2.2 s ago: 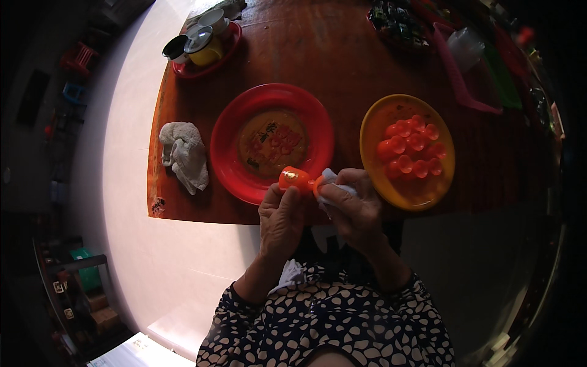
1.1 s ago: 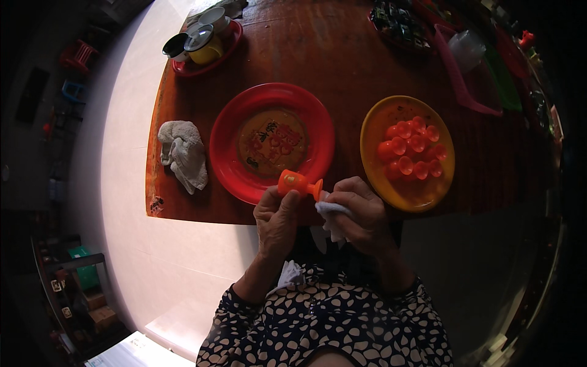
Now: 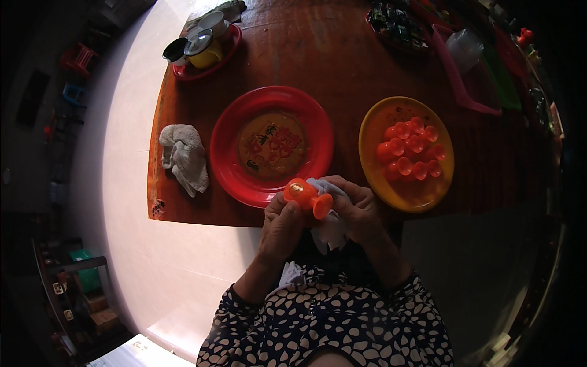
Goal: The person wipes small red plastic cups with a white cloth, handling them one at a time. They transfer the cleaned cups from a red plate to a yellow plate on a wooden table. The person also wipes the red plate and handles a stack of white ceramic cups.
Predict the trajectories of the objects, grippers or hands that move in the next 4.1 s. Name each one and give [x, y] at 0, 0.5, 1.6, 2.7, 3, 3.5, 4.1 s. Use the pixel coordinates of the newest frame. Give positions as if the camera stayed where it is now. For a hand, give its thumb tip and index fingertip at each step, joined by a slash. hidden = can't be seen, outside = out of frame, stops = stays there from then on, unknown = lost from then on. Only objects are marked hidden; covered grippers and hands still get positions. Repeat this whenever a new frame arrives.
small red plastic goblet: [306, 196] [300, 174] [303, 178] [462, 139] [433, 114] [426, 121] [424, 126]
small white wiping cloth: [330, 216] [311, 199] [333, 200] [359, 218] [355, 212] [356, 211] [347, 206]
left hand: [292, 201]/[300, 190] [286, 184]/[301, 176] [292, 183]/[301, 177] [362, 205]/[368, 192] [363, 198]/[367, 185] [363, 194]/[366, 181] [342, 199]/[342, 186]
right hand: [330, 195]/[317, 185] [305, 216]/[307, 190] [320, 210]/[336, 172] [462, 146]/[470, 129] [435, 120]/[439, 102] [427, 128]/[430, 109] [434, 130]/[436, 103]

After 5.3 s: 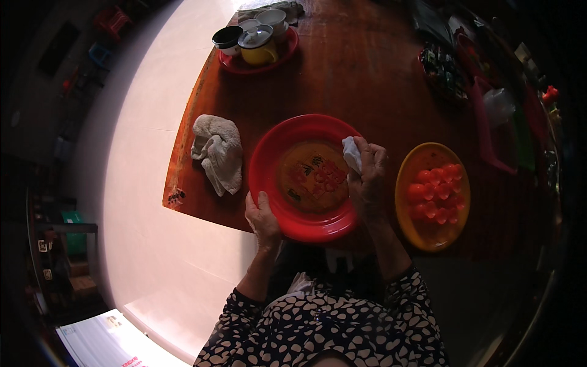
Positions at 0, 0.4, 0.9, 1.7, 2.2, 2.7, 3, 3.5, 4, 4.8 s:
small white wiping cloth: [352, 154] [356, 143] [317, 146] [307, 202] [287, 175] [324, 149] [339, 184] [307, 192] [283, 206] [335, 220]
left hand: [261, 190]/[259, 185] [265, 190]/[264, 188] [266, 192]/[270, 191] [256, 186]/[268, 198] [257, 188]/[270, 193] [257, 188]/[267, 198] [256, 186]/[266, 198] [257, 185]/[267, 195] stops
right hand: [348, 164]/[353, 141] [359, 144]/[356, 125] [324, 157]/[319, 131] [314, 201]/[305, 179] [292, 200]/[281, 178] [316, 171]/[326, 140] [323, 210]/[345, 178] [317, 204]/[316, 185] [302, 222]/[286, 205] [339, 231]/[338, 222]

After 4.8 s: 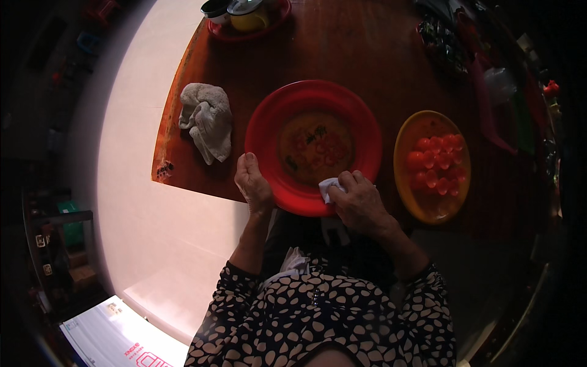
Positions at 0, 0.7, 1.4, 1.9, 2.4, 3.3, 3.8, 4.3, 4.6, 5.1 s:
small white wiping cloth: [330, 189] [275, 162] [330, 118] [311, 109] [286, 179] [320, 108] [311, 166] [327, 152] [339, 136] [363, 107]
large red plate with printed center: [314, 148] [315, 147] [314, 148] [313, 148] [314, 147] [311, 146] [310, 143] [330, 118] [341, 94] [367, 71]
left hand: [248, 151]/[260, 162] [249, 155]/[262, 164] [250, 154]/[261, 166] [248, 154]/[261, 161] [245, 154]/[259, 165] [242, 155]/[254, 166] [242, 150]/[254, 158] [265, 121]/[276, 133] [286, 103]/[292, 111] [255, 80]/[257, 81]
right hand: [335, 201]/[334, 192] [284, 180]/[268, 163] [327, 126]/[338, 99] [289, 134]/[295, 106] [290, 210]/[277, 186] [304, 129]/[312, 101] [289, 200]/[296, 167] [313, 172]/[317, 156] [337, 143]/[336, 134] [360, 121]/[357, 104]

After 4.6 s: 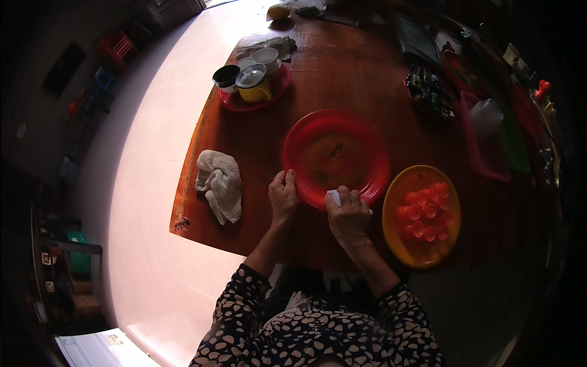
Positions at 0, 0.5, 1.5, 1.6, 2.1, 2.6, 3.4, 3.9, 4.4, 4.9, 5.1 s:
small white wiping cloth: [336, 197] [357, 168] [367, 160] [366, 160] [362, 159] [347, 182] [321, 172] [346, 237] [368, 223] [372, 233] [365, 234]
large red plate with printed center: [336, 160] [358, 134] [368, 130] stops
red tray with cups and yellow mug: [255, 87] [255, 87] [260, 111] [261, 118] [272, 164] [277, 172] stops
white ceramic cup: [266, 60] [266, 60] [274, 80] [277, 88] [296, 143] [297, 151] [306, 150] [323, 211] [340, 234] [285, 192] [250, 161]
left hand: [289, 169]/[295, 176] [261, 148]/[263, 148] [259, 139]/[258, 142] [260, 150]/[259, 152] [264, 205]/[262, 202] [242, 213]/[235, 211] [271, 188]/[260, 173] [305, 211]/[314, 200] [318, 228]/[335, 215] [279, 195]/[270, 169] [244, 162]/[236, 142]
right hand: [333, 204]/[332, 196] [355, 180]/[351, 166] [361, 175]/[360, 156] [361, 173]/[360, 155] [353, 173]/[356, 156] [343, 178]/[348, 178] [322, 152]/[319, 162] [348, 218]/[344, 218] [368, 230]/[367, 218] [368, 238]/[367, 227] [363, 240]/[360, 229]

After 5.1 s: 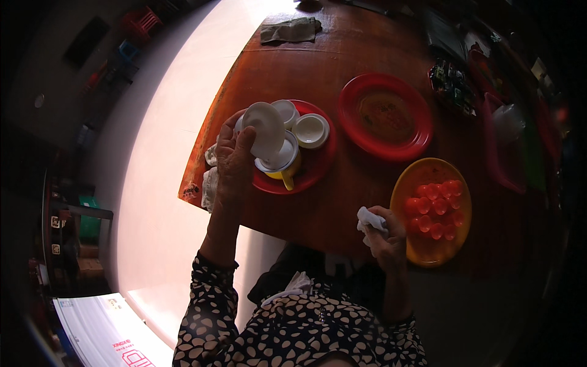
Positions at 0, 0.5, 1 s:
small white wiping cloth: [371, 221] [359, 217] [365, 207]
white ceramic cup: [261, 130] [288, 105] [288, 121]
left hand: [254, 128]/[249, 111] [305, 123]/[284, 83] [276, 117]/[279, 99]
right hand: [368, 227]/[366, 215] [356, 224]/[356, 210] [370, 207]/[366, 193]

